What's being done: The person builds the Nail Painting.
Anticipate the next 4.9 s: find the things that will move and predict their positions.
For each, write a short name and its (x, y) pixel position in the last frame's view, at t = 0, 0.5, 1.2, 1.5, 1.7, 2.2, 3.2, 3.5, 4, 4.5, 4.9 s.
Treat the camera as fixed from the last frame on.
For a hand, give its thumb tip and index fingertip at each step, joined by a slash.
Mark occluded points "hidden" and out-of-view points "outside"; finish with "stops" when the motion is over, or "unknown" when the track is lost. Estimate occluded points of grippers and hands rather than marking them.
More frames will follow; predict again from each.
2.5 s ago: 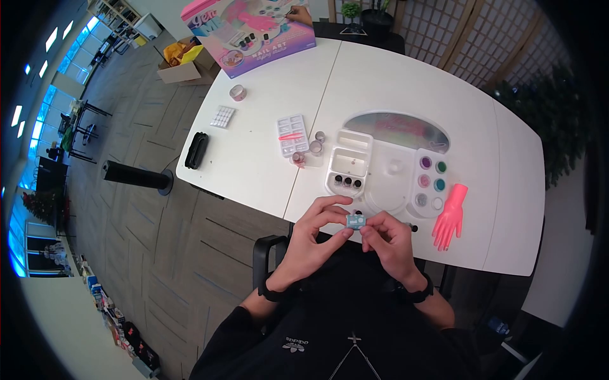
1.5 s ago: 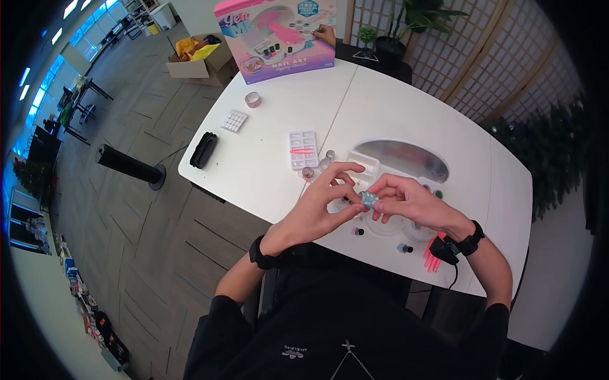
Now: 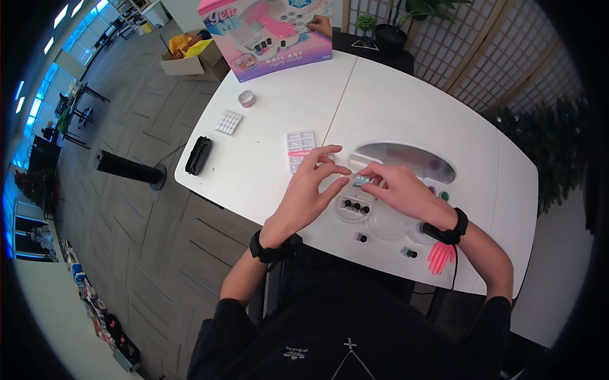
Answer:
light blue nail sticker strip: (362, 180) (348, 186) (344, 187) (344, 188) (343, 189) (344, 189) stops
pink nail sticker strip: (307, 177) (307, 177) (307, 177) (307, 177) (307, 177) (308, 177) (314, 180) (321, 183) (336, 200) (341, 209) (333, 205)
left hand: (343, 182)/(347, 174) (329, 199)/(332, 194) (320, 214)/(321, 208) (305, 195)/(307, 185) (302, 188)/(303, 179) (303, 186)/(303, 177) (313, 188)/(307, 184) (317, 193)/(313, 189) (333, 209)/(324, 202) (339, 224)/(328, 215) (338, 217)/(325, 210)
right hand: (363, 189)/(361, 182) (355, 190)/(354, 185) (350, 189)/(357, 187) (349, 188)/(356, 186) (351, 187)/(356, 185) (351, 181)/(359, 181) (356, 185)/(361, 185) (349, 183)/(350, 177) (337, 205)/(332, 191) (342, 198)/(334, 201) (348, 222)/(338, 206)

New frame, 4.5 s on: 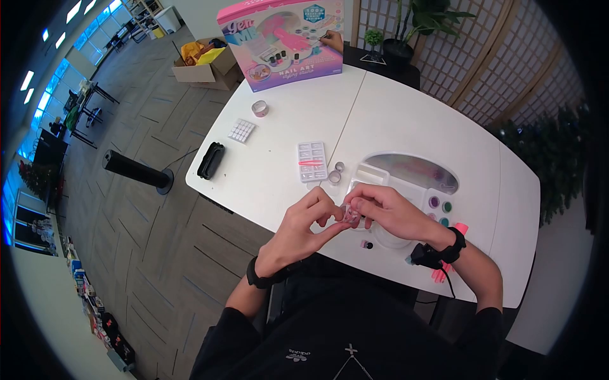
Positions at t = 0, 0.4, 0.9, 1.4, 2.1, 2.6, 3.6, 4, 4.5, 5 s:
left hand: (347, 229)/(338, 219) (347, 222)/(335, 215) (350, 225)/(341, 217) (350, 232)/(345, 222) (352, 238)/(352, 223) (346, 217)/(342, 215) (352, 220)/(349, 216) (351, 223)/(352, 212) (352, 226)/(348, 220) (354, 224)/(348, 221)
right hand: (352, 203)/(343, 207) (357, 226)/(349, 210) (350, 229)/(346, 206) (350, 228)/(345, 220) (357, 212)/(349, 232) (352, 237)/(351, 214) (361, 222)/(360, 206) (363, 219)/(363, 205) (358, 225)/(361, 215) (361, 218)/(359, 212)

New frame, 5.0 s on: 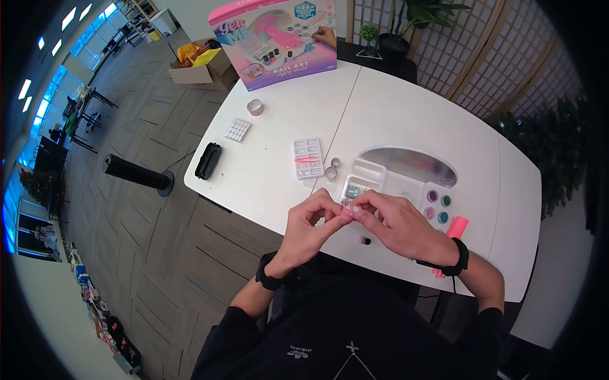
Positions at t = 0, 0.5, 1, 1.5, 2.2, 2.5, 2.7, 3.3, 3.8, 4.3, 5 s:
pink nail sticker strip: (351, 211) (350, 212) (354, 216) (359, 211) (358, 215) (355, 215) (358, 208) (357, 196) (357, 182) stops
left hand: (349, 220)/(343, 217) (348, 214)/(342, 216) (352, 220)/(344, 218) (347, 223)/(352, 210) (349, 221)/(346, 216) (349, 219)/(343, 217) (352, 208)/(347, 209) (348, 189)/(352, 200) (339, 193)/(345, 191) (343, 197)/(350, 188) (346, 194)/(351, 187)
right hand: (355, 214)/(354, 208) (352, 222)/(354, 206) (350, 227)/(356, 220) (355, 213)/(358, 228) (354, 226)/(352, 212) (357, 220)/(353, 210) (359, 216)/(356, 199) (366, 203)/(363, 191) (363, 187)/(370, 184) (366, 196)/(365, 189) (362, 190)/(364, 183)

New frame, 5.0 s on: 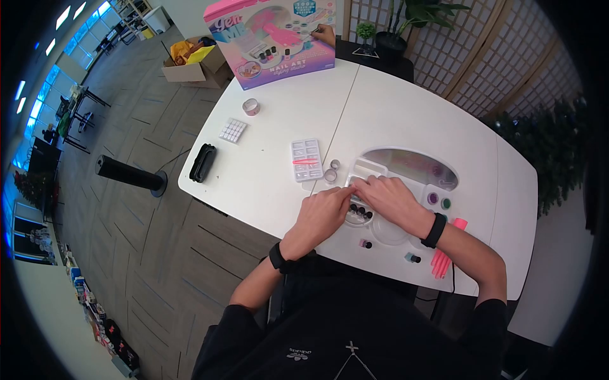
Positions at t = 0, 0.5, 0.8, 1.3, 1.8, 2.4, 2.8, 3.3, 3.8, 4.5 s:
white nail sticker strip: (330, 176) (330, 176) (330, 176) (330, 176) (330, 176) (330, 176) (330, 176) (355, 192) (362, 193) (363, 201)
left hand: (346, 197)/(351, 190) (345, 194)/(350, 187) (347, 192)/(350, 184) (346, 192)/(352, 179) (345, 194)/(349, 186) (326, 181)/(328, 172) (328, 185)/(329, 179) (349, 204)/(348, 197) (356, 196)/(352, 206) (356, 186)/(358, 202)
right hand: (362, 193)/(365, 185) (366, 195)/(363, 186) (366, 193)/(364, 183) (365, 194)/(368, 190) (369, 195)/(364, 185) (372, 198)/(359, 184) (372, 195)/(358, 183) (370, 208)/(365, 184) (363, 207)/(364, 181) (365, 211)/(368, 189)

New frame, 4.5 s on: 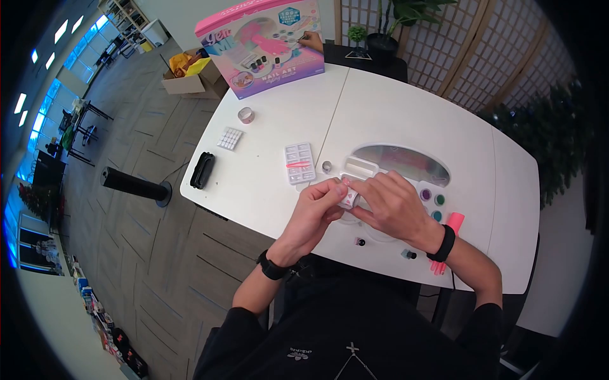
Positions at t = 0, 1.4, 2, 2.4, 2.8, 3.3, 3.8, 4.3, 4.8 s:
white nail sticker strip: (348, 198) (349, 201) (349, 202) (351, 205) (351, 202) (351, 208) (349, 217) (349, 220) (353, 215)
left hand: (340, 183)/(344, 199) (344, 207)/(341, 214) (343, 206)/(346, 213) (349, 217)/(343, 219) (348, 212)/(344, 213) (345, 217)/(343, 217) (343, 225)/(343, 224) (343, 228)/(339, 229) (347, 227)/(345, 222)
right hand: (352, 208)/(352, 185) (347, 211)/(346, 192) (349, 213)/(349, 195) (352, 208)/(350, 199) (351, 213)/(352, 193) (349, 220)/(347, 202) (348, 221)/(342, 212) (347, 219)/(345, 225) (355, 205)/(351, 225)

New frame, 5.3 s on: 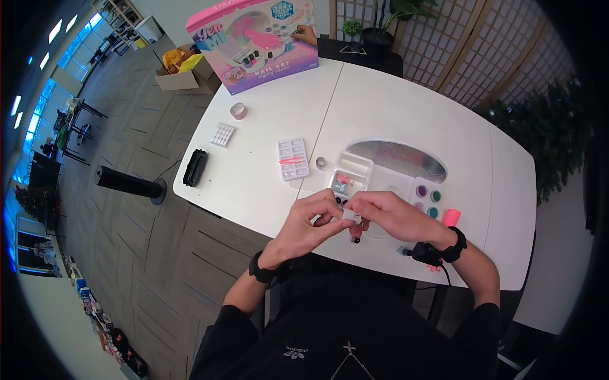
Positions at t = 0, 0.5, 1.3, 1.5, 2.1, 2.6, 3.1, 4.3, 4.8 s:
white nail sticker strip: (351, 216) (343, 207) (352, 203) (353, 201) (352, 191) (352, 189) (352, 191) hidden hidden
lavender nail sticker strip: (321, 162) (321, 162) (321, 162) (321, 162) (321, 162) (321, 162) (320, 163) (330, 178) (342, 187)
left hand: (349, 224)/(339, 223) (345, 215)/(331, 219) (340, 210)/(344, 207) (339, 207)/(342, 201) (326, 190)/(330, 187) (312, 180)/(317, 175) (312, 172)/(318, 161) (332, 182)/(332, 186) (338, 207)/(337, 203)
right hand: (353, 201)/(345, 216) (349, 227)/(353, 209) (357, 208)/(355, 198) (357, 206)/(356, 197) (358, 193)/(366, 192) (358, 195)/(367, 197) (366, 194)/(363, 187) (346, 195)/(339, 172) (349, 202)/(347, 187)

